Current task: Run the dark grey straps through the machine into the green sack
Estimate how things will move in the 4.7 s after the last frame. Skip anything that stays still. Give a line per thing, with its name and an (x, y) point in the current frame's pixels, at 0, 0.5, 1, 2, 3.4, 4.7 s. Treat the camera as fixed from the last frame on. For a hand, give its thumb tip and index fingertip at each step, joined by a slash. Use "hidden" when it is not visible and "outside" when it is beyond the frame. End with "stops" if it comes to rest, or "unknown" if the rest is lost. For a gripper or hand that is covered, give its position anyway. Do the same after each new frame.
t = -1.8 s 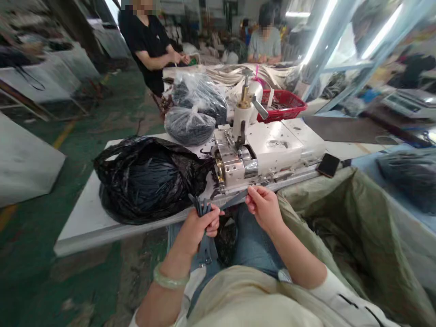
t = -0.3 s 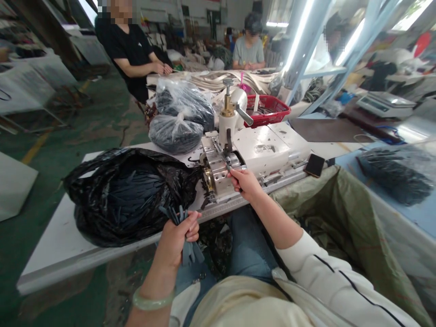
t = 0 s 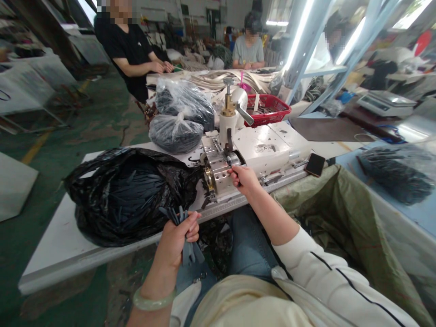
bunch of dark grey straps: (183, 227) (197, 234) (195, 245) (191, 236) (207, 233) (202, 236)
dark grey strap: hidden hidden (201, 232) (225, 213) hidden hidden
left hand: (199, 213)/(199, 217) (214, 217)/(213, 223) (198, 214)/(209, 233) (211, 223)/(213, 223) (208, 210)/(223, 221) (221, 225)/(217, 228)
right hand: (229, 165)/(230, 171) (301, 192)/(313, 186) (206, 223)/(209, 226) (229, 208)/(223, 207) unknown

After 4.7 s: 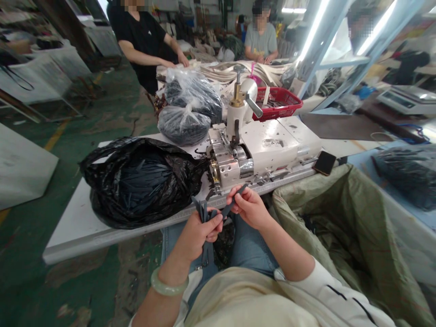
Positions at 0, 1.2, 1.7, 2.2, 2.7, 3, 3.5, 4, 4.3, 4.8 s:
bunch of dark grey straps: (205, 224) (203, 220) (218, 226) (208, 234) (204, 228) (204, 224) (196, 222) (201, 225) (221, 229) (214, 230)
dark grey strap: (232, 202) (247, 160) hidden hidden hidden hidden hidden hidden hidden hidden
dark grey strap: hidden hidden hidden (215, 230) (230, 214) (230, 209) (238, 162) hidden hidden hidden
left hand: (225, 215)/(221, 218) (218, 204)/(219, 209) (227, 204)/(238, 213) (218, 210)/(227, 220) (222, 215)/(227, 204) (220, 210)/(224, 200) (211, 204)/(215, 201) (217, 209)/(223, 203) (242, 222)/(242, 224) (233, 228)/(230, 228)
right hand: (236, 196)/(233, 196) (248, 157)/(249, 167) (290, 204)/(289, 199) (227, 210)/(229, 212) (245, 218)/(239, 211) (235, 207)/(233, 208) (239, 160)/(241, 168) (318, 189)/(337, 191) (251, 207)/(248, 200) (221, 214)/(228, 218)

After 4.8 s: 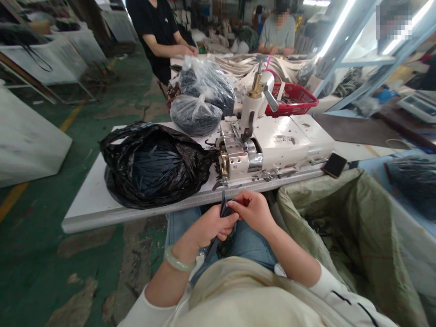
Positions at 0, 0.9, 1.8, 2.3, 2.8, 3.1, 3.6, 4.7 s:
bunch of dark grey straps: (221, 216) (204, 208) (201, 206) (208, 204) (221, 213) (209, 219) (210, 213) (212, 216)
dark grey strap: (226, 208) (230, 207) (246, 154) hidden hidden hidden hidden hidden
dark grey strap: hidden hidden hidden hidden (225, 206) (231, 204) (239, 198) (241, 194)
left hand: (241, 216)/(237, 216) (218, 194)/(219, 196) (210, 186)/(214, 196) (217, 188)/(225, 195) (238, 212)/(232, 208) (225, 204)/(225, 212) (227, 201)/(228, 213) (231, 210)/(234, 214)
right hand: (229, 202)/(235, 207) (246, 219)/(239, 216) (246, 154)/(247, 161) (314, 181)/(323, 182) (226, 196)/(231, 204) (243, 186)/(246, 193) (241, 194)/(236, 197) (246, 193)/(238, 190)

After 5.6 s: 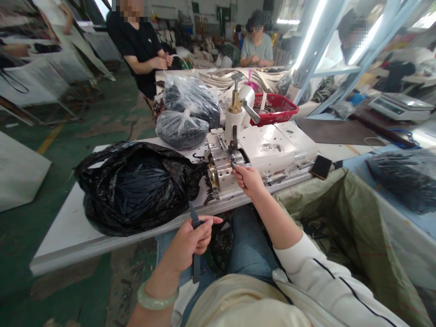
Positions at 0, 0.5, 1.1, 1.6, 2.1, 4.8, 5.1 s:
bunch of dark grey straps: (196, 236) (197, 236) (194, 253) (199, 233) (202, 230) (188, 220) (172, 223)
dark grey strap: hidden hidden (221, 214) (224, 212) (228, 214) (200, 230) (195, 229)
left hand: (213, 221)/(220, 222) (216, 223)/(222, 220) (216, 232)/(217, 232) (218, 225)/(218, 232) (221, 226)/(218, 230) (192, 215)/(201, 218) (175, 216)/(183, 218)

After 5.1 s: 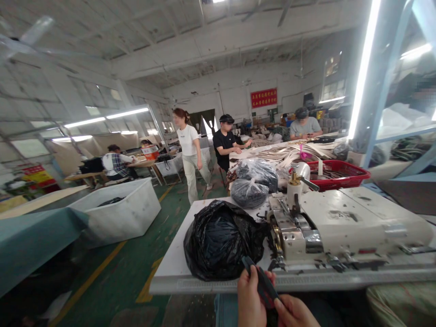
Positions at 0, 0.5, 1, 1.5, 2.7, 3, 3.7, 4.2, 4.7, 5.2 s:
bunch of dark grey straps: (250, 270) (255, 265) (259, 267) (262, 267) (261, 269) (267, 272) (271, 268) (269, 264) (290, 281) hidden
dark grey strap: (268, 285) (281, 289) (288, 301) (286, 298) (287, 306) (290, 312) (304, 230) (312, 229) hidden hidden
left hand: (253, 262)/(257, 269) (267, 261)/(269, 266) (273, 268)/(275, 272) (274, 271)/(276, 274) (271, 268)/(278, 281) (278, 273)/(283, 281) (272, 259)/(282, 266) (277, 266)/(280, 270) (304, 286)/(305, 284) (286, 286)/(294, 294)
right hand: (269, 299)/(270, 315) (284, 292)/(270, 300) (289, 301)/(287, 310) (287, 296)/(288, 309) (284, 299)/(282, 308) (287, 297)/(289, 307) (305, 232)/(307, 243) (310, 221)/(312, 231) (391, 281)/(388, 278) (316, 263)/(312, 271)

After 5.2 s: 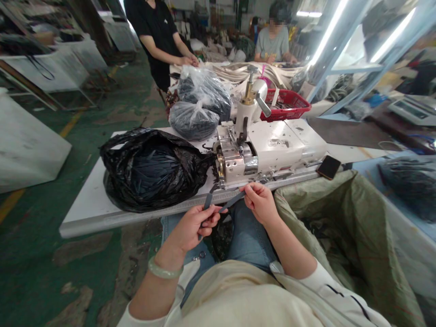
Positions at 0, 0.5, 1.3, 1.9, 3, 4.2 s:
dark grey strap: (233, 201) (235, 203) (228, 209) (242, 162) hidden hidden
dark grey strap: (206, 207) (203, 203) (205, 200) (197, 197) (224, 212) (243, 162)
left hand: (218, 208)/(224, 212) (222, 204)/(218, 211) (222, 201)/(217, 211) (211, 195)/(211, 206) (212, 189)/(238, 208) (200, 193)/(195, 180)
right hand: (247, 186)/(243, 192) (252, 200)/(244, 192) (235, 210)/(231, 218) (243, 165)/(242, 174) (231, 205)/(229, 199) (243, 164)/(243, 174)

